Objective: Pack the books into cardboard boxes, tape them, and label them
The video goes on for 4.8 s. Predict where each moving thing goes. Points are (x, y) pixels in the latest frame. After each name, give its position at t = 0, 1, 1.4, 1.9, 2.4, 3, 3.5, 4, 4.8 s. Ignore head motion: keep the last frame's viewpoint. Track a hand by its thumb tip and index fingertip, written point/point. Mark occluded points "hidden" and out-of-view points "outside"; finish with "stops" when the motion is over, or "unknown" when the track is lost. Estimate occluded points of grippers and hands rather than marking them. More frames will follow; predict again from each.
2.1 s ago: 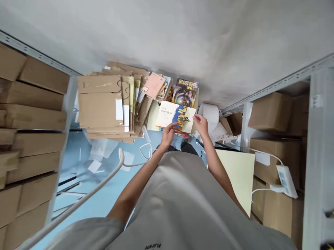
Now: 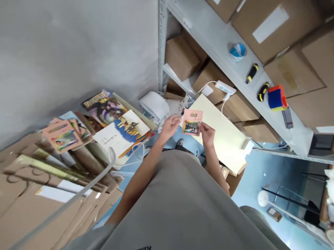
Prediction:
small pink book: (192, 122) (248, 129) (241, 133) (244, 126) (238, 128) (241, 124) (239, 127) (245, 123) (241, 130)
left hand: (184, 118)/(181, 116) (238, 135)/(234, 132) (229, 129)/(223, 129) (232, 131)/(229, 130) (228, 126)/(220, 126) (231, 131)/(229, 128) (231, 125)/(224, 126) (235, 131)/(233, 130) (232, 137)/(235, 140)
right hand: (198, 122)/(196, 124) (239, 130)/(231, 134) (239, 132)/(231, 135) (236, 128)/(228, 126) (239, 129)/(229, 133) (237, 126)/(230, 132) (237, 128)/(231, 132) (238, 126)/(231, 127) (235, 125)/(227, 125)

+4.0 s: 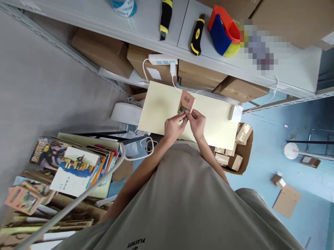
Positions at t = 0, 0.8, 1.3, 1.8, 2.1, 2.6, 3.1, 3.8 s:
small pink book: (186, 103) (187, 114) (179, 109) (169, 111) (178, 110) (176, 116) (174, 116) (177, 110)
left hand: (187, 116)/(188, 114) (188, 125)/(194, 125) (172, 107)/(170, 105) (176, 108)/(178, 105) (170, 112)/(168, 109) (166, 116)/(165, 117) (167, 113)/(166, 119) (180, 120)/(185, 115)
right hand: (185, 110)/(184, 112) (183, 108)/(179, 110) (185, 109)/(182, 113) (170, 124)/(166, 120) (183, 111)/(183, 110) (187, 117)/(184, 114) (181, 116)/(182, 122) (172, 112)/(165, 116)

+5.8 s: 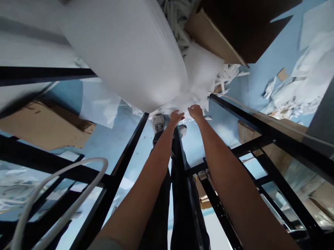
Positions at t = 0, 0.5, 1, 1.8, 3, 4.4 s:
white foam wrap sheet: (197, 80) (196, 97) (182, 106) (238, 167) outside (213, 174)
left hand: (186, 111)/(181, 109) (191, 124)/(189, 128) (178, 211)/(154, 214) outside unknown

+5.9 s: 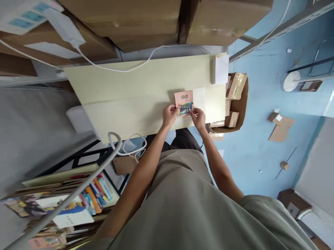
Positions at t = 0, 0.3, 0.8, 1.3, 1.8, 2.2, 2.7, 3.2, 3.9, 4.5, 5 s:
small pink book: (184, 103) (191, 103) (188, 105) (189, 104) (188, 104) (188, 104) (192, 101) (187, 105) (177, 106) (177, 105) (171, 105)
white foam wrap sheet: (170, 106) (170, 106) (185, 105) (190, 104) (188, 99) (188, 98) (189, 95) (185, 102) (178, 101) (175, 101) (169, 99)
left hand: (178, 108)/(177, 108) (185, 108)/(185, 108) (182, 109)/(183, 109) (183, 109)/(183, 109) (184, 110)/(181, 105) (184, 111)/(182, 105) (199, 113)/(197, 105) (189, 114)/(187, 110) (174, 114)/(173, 118) (169, 113)/(170, 108) (174, 112)/(172, 110)
right hand: (189, 110)/(190, 112) (197, 111)/(199, 113) (202, 106)/(203, 108) (202, 105)/(202, 107) (194, 106)/(192, 108) (195, 104)/(197, 104) (196, 104)/(200, 103) (184, 93)/(182, 88) (170, 93)/(173, 92) (182, 106)/(183, 107) (173, 107)/(174, 109)

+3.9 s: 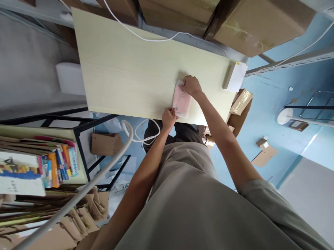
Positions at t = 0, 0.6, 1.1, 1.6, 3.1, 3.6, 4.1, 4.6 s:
small pink book: (182, 99) (182, 98) (177, 94) (165, 96) stops
white foam wrap sheet: (182, 98) (181, 96) (176, 92) (165, 95) (162, 95) (164, 93) (163, 89) hidden
black and yellow utility knife: hidden hidden hidden hidden outside (163, 95) (156, 89) (156, 88)
left hand: (175, 107)/(173, 111) (172, 103)/(175, 99) (177, 103)/(176, 100) (155, 101)/(157, 98) (143, 87)/(149, 84) (153, 98)/(156, 101) (155, 75)/(151, 78) unknown
right hand: (179, 84)/(182, 84) (187, 101)/(188, 103) (179, 97)/(179, 100) (172, 99)/(171, 100) outside (162, 99)/(165, 96) (156, 96)/(161, 91) (156, 94)/(160, 90)

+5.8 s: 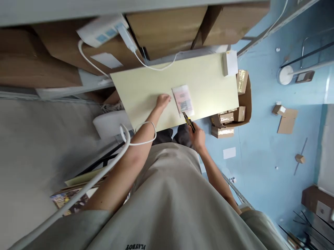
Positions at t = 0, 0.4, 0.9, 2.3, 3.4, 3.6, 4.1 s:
small pink book: (183, 101) (183, 101) (183, 101) (185, 87) (152, 77) (150, 77) (146, 92)
white foam wrap sheet: (183, 100) (183, 100) (183, 100) (187, 84) (149, 76) (147, 74) (142, 90)
black and yellow utility knife: (189, 122) (169, 33) outside outside stops
left hand: (172, 94)/(172, 98) (162, 58)/(162, 61) (148, 62)/(150, 59) (182, 92)/(178, 93) (158, 97)/(160, 93) (167, 100)/(163, 90) (141, 101)/(147, 100)
right hand: (189, 126)/(188, 124) (166, 54)/(171, 33) outside (194, 81)/(193, 83) (147, 94)/(152, 93) (155, 84)/(157, 90) (158, 89)/(164, 99)

